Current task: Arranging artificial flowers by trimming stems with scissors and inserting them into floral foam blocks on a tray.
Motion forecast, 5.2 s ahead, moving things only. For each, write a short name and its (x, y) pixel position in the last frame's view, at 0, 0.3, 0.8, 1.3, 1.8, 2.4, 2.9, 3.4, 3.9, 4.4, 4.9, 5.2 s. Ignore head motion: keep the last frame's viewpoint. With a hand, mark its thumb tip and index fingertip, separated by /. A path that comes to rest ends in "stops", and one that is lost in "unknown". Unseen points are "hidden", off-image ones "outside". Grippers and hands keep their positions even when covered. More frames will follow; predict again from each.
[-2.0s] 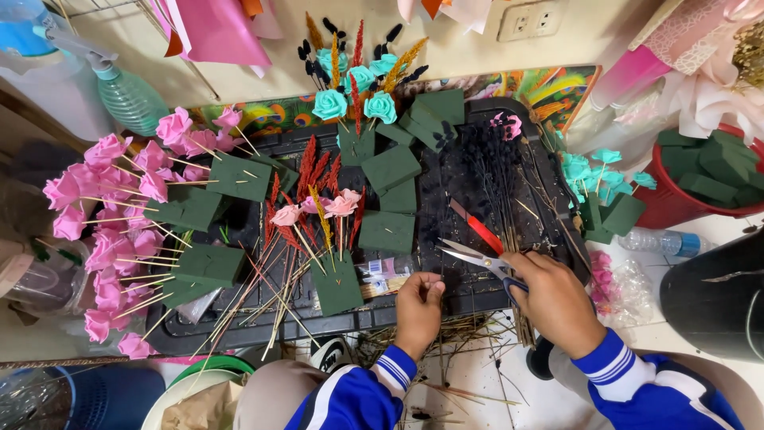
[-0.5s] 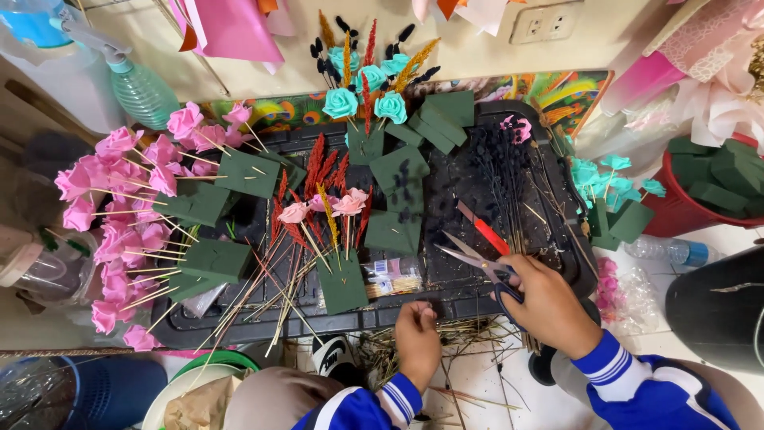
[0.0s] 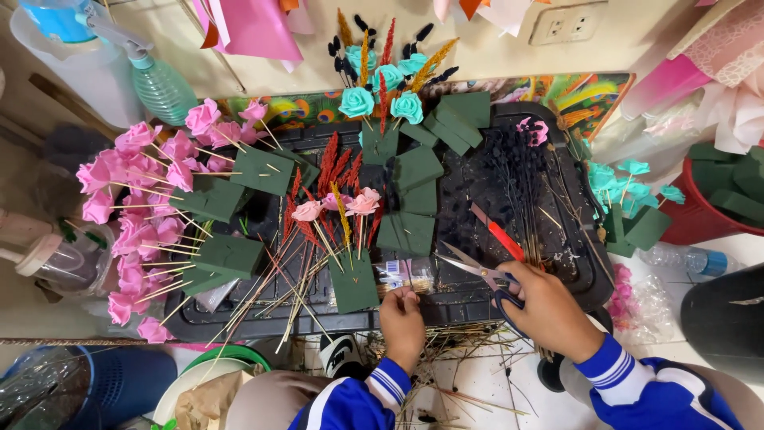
blue-handled scissors: (487, 275) (478, 285) (449, 299) (442, 305) (439, 306) (493, 252) (488, 250) (487, 256) (485, 260) hidden hidden hidden
green foam block with pale pink roses and red and yellow sprigs: (353, 278) (353, 278) (353, 278) (353, 278) (353, 278) (353, 278) (353, 278) (353, 278) (351, 265) (356, 265) (438, 290) (458, 293)
bunch of dark navy bunny-tail stems: (402, 221) (393, 217) (392, 216) (394, 215) (400, 210) (400, 211) (400, 211) (400, 211) (398, 208) (479, 164) (538, 144) (498, 149)
left hand: (407, 295)/(414, 294) (401, 286)/(406, 286) (401, 285)/(404, 286) (407, 283)/(413, 285) (416, 281)/(421, 284) (473, 334)/(476, 335) (463, 345)/(471, 334) (414, 304)/(414, 293) (385, 283)/(324, 269) (387, 282)/(329, 260) (413, 295)/(453, 265) (462, 299)/(472, 271)
right hand: (503, 301)/(496, 271) (481, 309)/(481, 291) (440, 310)/(445, 300) (435, 319)/(435, 308) (433, 317)/(437, 317) (498, 279)/(510, 258) (504, 280)/(504, 266) (496, 276)/(501, 284) (416, 251)/(424, 247) (454, 254)/(447, 248) (477, 254)/(474, 248) (472, 252)/(466, 246)

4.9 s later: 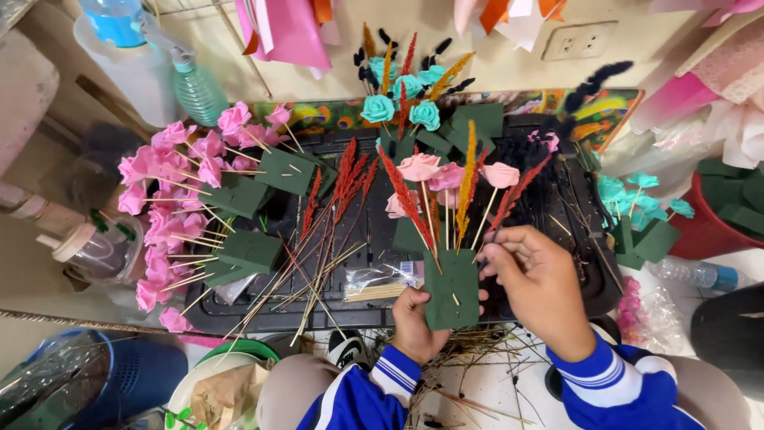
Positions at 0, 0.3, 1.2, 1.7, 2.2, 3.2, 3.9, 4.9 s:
green foam block with pale pink roses and red and yellow sprigs: (451, 287) (470, 290) (477, 304) (478, 306) (478, 309) (468, 312) stops
bunch of dark navy bunny-tail stems: (549, 149) (512, 154) (502, 160) (497, 161) (496, 163) (493, 177) (492, 179) (494, 185)
left hand: (427, 290)/(466, 263) (474, 295)/(484, 270) (479, 326)/(489, 301) (482, 328)/(488, 309) (482, 330)/(485, 309) (476, 332)/(479, 312) stops
right hand: (491, 249)/(487, 244) (486, 248)/(480, 242) (484, 245)/(483, 245) (483, 245)/(483, 248) (483, 251)/(480, 254) (469, 257)/(476, 261) (473, 261)/(476, 268) (471, 270)/(478, 275)

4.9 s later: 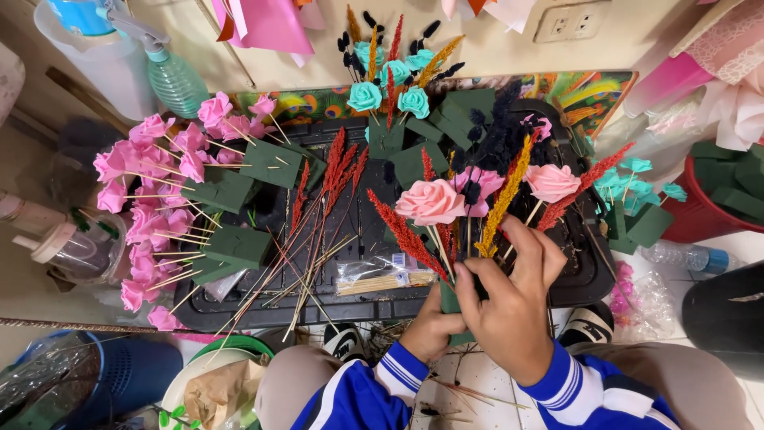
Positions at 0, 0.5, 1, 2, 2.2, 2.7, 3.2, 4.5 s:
bunch of dark navy bunny-tail stems: (485, 173) (494, 182) (505, 187) (519, 197) (520, 197) (522, 197) (521, 192) (484, 201)
left hand: (473, 324)/(471, 310) (473, 317)/(471, 305) (482, 316)/(478, 305) (485, 328)/(479, 323) (485, 331)/(473, 333) (485, 329)/(473, 329) (483, 328)/(480, 315) (475, 311)/(482, 297)
right hand: (462, 263)/(469, 268) (468, 266)/(472, 269) (473, 272)/(479, 257) (512, 255)/(530, 232) (512, 258)/(535, 214) (516, 252)/(534, 217) (504, 258)/(555, 212) (461, 280)/(465, 275)

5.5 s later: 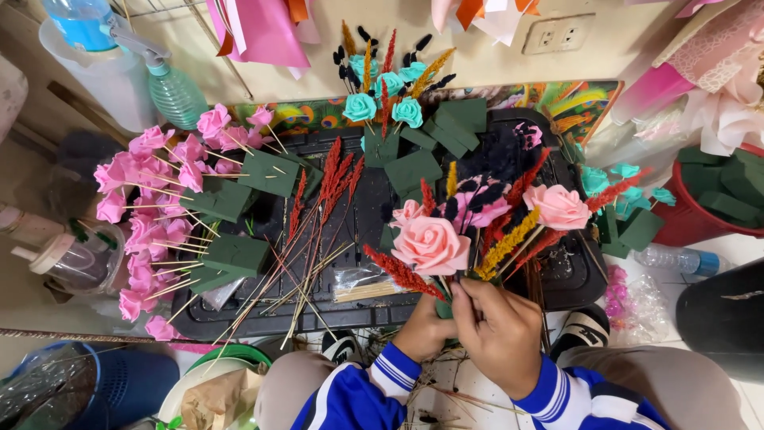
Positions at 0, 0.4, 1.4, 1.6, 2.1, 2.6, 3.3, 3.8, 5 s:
green foam block with pale pink roses and red and yellow sprigs: (450, 301) (448, 301) (450, 302) (440, 290) (437, 285) (438, 278) (462, 301) (463, 307) (462, 309)
bunch of dark navy bunny-tail stems: (469, 215) (469, 217) (476, 218) (475, 210) (509, 235) (506, 214) (483, 194) (487, 203) (480, 212)
left hand: (475, 319)/(480, 300) (474, 317)/(478, 296) (472, 307)/(472, 280) (462, 296)/(444, 266) (453, 295)/(402, 253) (460, 295)/(412, 250) (451, 313)/(466, 286) (465, 322)/(475, 296) (460, 322)/(463, 305)
right hand: (456, 290)/(459, 286) (457, 293)/(460, 288) (457, 294)/(463, 283) (465, 296)/(466, 282) (483, 288)/(484, 310) (481, 275)/(468, 267) (482, 269)/(486, 263) (472, 280)/(478, 272) (471, 280)/(470, 286)

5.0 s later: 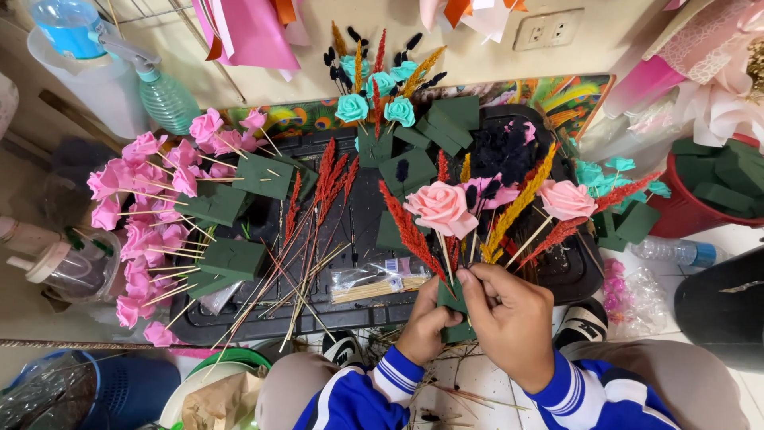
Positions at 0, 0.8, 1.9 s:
bunch of dark navy bunny-tail stems: (473, 209) (469, 210) (494, 221)
left hand: (456, 319)/(459, 302) (452, 322)/(457, 304) (461, 332)/(459, 319)
right hand: (465, 277)/(464, 283) (462, 291)/(470, 273) (474, 290)/(497, 273)

